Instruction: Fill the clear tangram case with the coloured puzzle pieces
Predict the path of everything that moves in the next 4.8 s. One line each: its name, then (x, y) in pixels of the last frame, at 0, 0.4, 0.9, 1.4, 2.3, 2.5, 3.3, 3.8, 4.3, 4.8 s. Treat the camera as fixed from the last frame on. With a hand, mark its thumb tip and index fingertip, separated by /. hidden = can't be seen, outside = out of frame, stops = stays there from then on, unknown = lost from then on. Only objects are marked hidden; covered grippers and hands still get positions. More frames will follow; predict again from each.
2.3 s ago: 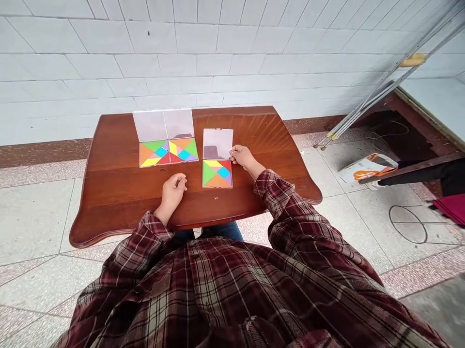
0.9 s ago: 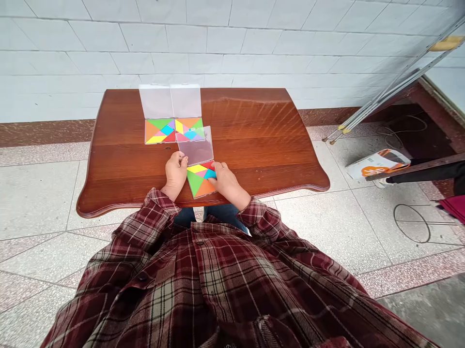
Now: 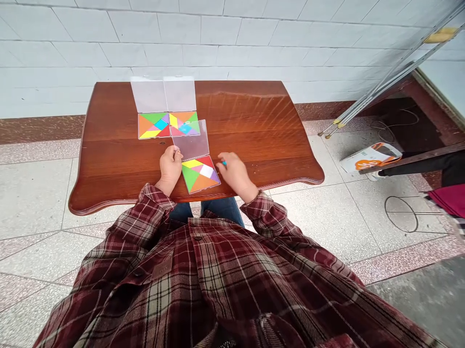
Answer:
large orange triangle piece: (203, 184) (200, 184) (218, 162) (231, 163) (225, 161) stops
large green triangle piece: (189, 178) (189, 178) (189, 178) (189, 178) (188, 177) (190, 175) (226, 159) stops
right hand: (220, 166)/(217, 160) (202, 186)/(200, 173) (221, 157)/(227, 161) (236, 158)/(237, 155) (193, 177)/(195, 167) (197, 174)/(195, 169) (202, 169)/(199, 161) (195, 174)/(192, 164) (196, 175)/(193, 167) (195, 174)/(192, 171)

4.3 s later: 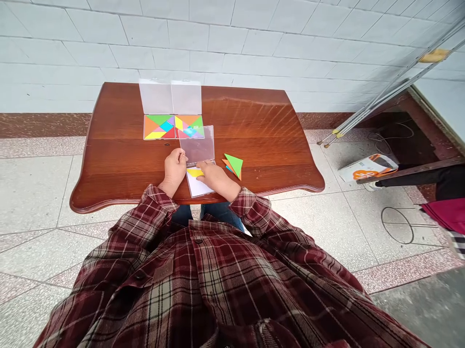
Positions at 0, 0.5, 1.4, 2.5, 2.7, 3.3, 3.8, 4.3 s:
yellow parallelogram piece: (195, 173) (194, 172) (238, 160) stops
small pink triangle piece: (200, 171) (200, 171) (203, 182) (238, 162) stops
medium red triangle piece: (212, 165) (212, 165) (212, 165) (211, 173) (211, 175) (212, 177) (220, 168) (247, 164)
right hand: (199, 178)/(196, 169) (198, 177)/(195, 173) (204, 186)/(202, 178) (213, 177)/(207, 167) (211, 179)/(208, 172) (215, 178)/(210, 172) (218, 165)/(220, 165) (249, 158)/(248, 159)

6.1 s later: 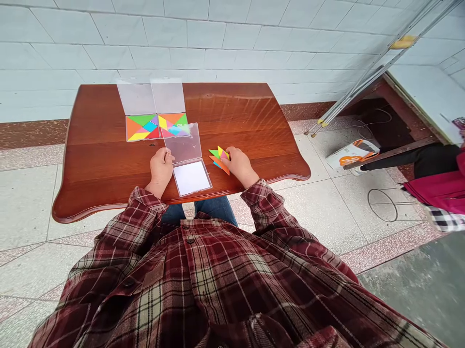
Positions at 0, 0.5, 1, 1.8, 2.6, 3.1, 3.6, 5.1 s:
large green triangle piece: (216, 154) (219, 150) (219, 150) (221, 150) (221, 150) (221, 150) (217, 148) (193, 183)
yellow parallelogram piece: (221, 152) (222, 143) (223, 138) stops
small pink triangle piece: (225, 155) (226, 144) (227, 143) stops
left hand: (168, 155)/(171, 156) (168, 156)/(170, 155) (168, 156)/(171, 157) (167, 161)/(173, 158) (177, 208)/(180, 202) (183, 195)/(186, 191) (183, 199)/(184, 194) (172, 160)/(173, 152)
right hand: (222, 160)/(224, 154) (225, 146)/(227, 147) (224, 148)/(223, 147) (207, 179)/(202, 177) (218, 169)/(215, 169) (219, 155)/(225, 144) (220, 155)/(224, 145) (203, 189)/(193, 178)

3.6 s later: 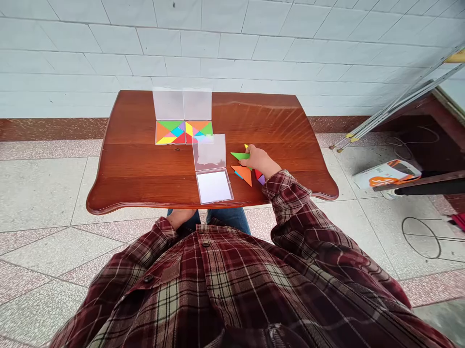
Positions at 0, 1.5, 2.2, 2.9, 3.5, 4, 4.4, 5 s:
large orange triangle piece: (244, 173) (244, 173) (244, 173) (244, 172) (243, 172) (243, 175) (232, 178) (228, 176)
large green triangle piece: (241, 157) (214, 188) (213, 197) stops
left hand: (200, 202)/(202, 198) (194, 163)/(196, 156) stops
right hand: (242, 163)/(246, 154) (221, 196)/(213, 183) (222, 198)/(211, 190) (249, 174)/(248, 168) (242, 180)/(248, 170) (244, 178)/(246, 171) (236, 178)/(233, 172) (228, 181)/(224, 176)

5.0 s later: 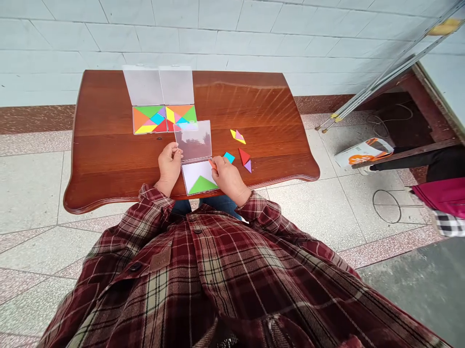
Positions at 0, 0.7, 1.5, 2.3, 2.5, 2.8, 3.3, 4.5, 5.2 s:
large orange triangle piece: (213, 164) (210, 174) stops
medium red triangle piece: (244, 156) (244, 156) (244, 156) (244, 156) (244, 156) (244, 156) (243, 155) (187, 172) (185, 169)
right hand: (214, 170)/(210, 165) (214, 174)/(209, 168) (210, 170)/(204, 170) (225, 165)/(227, 154) (238, 154)/(239, 147) (250, 140)/(249, 138) (240, 160)/(244, 155) (192, 179)/(191, 172) (194, 169)/(190, 167)

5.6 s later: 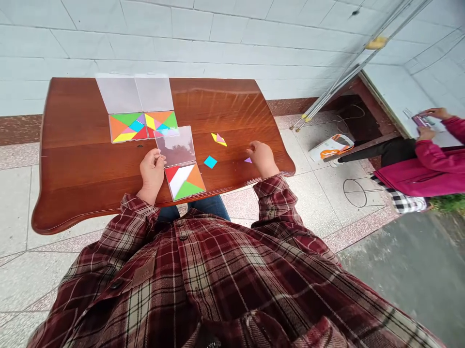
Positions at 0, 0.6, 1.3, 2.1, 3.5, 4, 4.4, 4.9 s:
yellow parallelogram piece: (219, 139) (219, 139) (219, 140) (218, 138) (186, 170) stops
small purple triangle piece: (248, 160) (246, 162) (224, 164) (224, 164) hidden hidden hidden hidden
right hand: (245, 153)/(245, 148) (247, 166)/(247, 161) (225, 149)/(224, 146) (215, 146)/(218, 139) (193, 170)/(187, 166) (192, 171)/(188, 167) (191, 173)/(191, 169) (187, 166)/(190, 170)

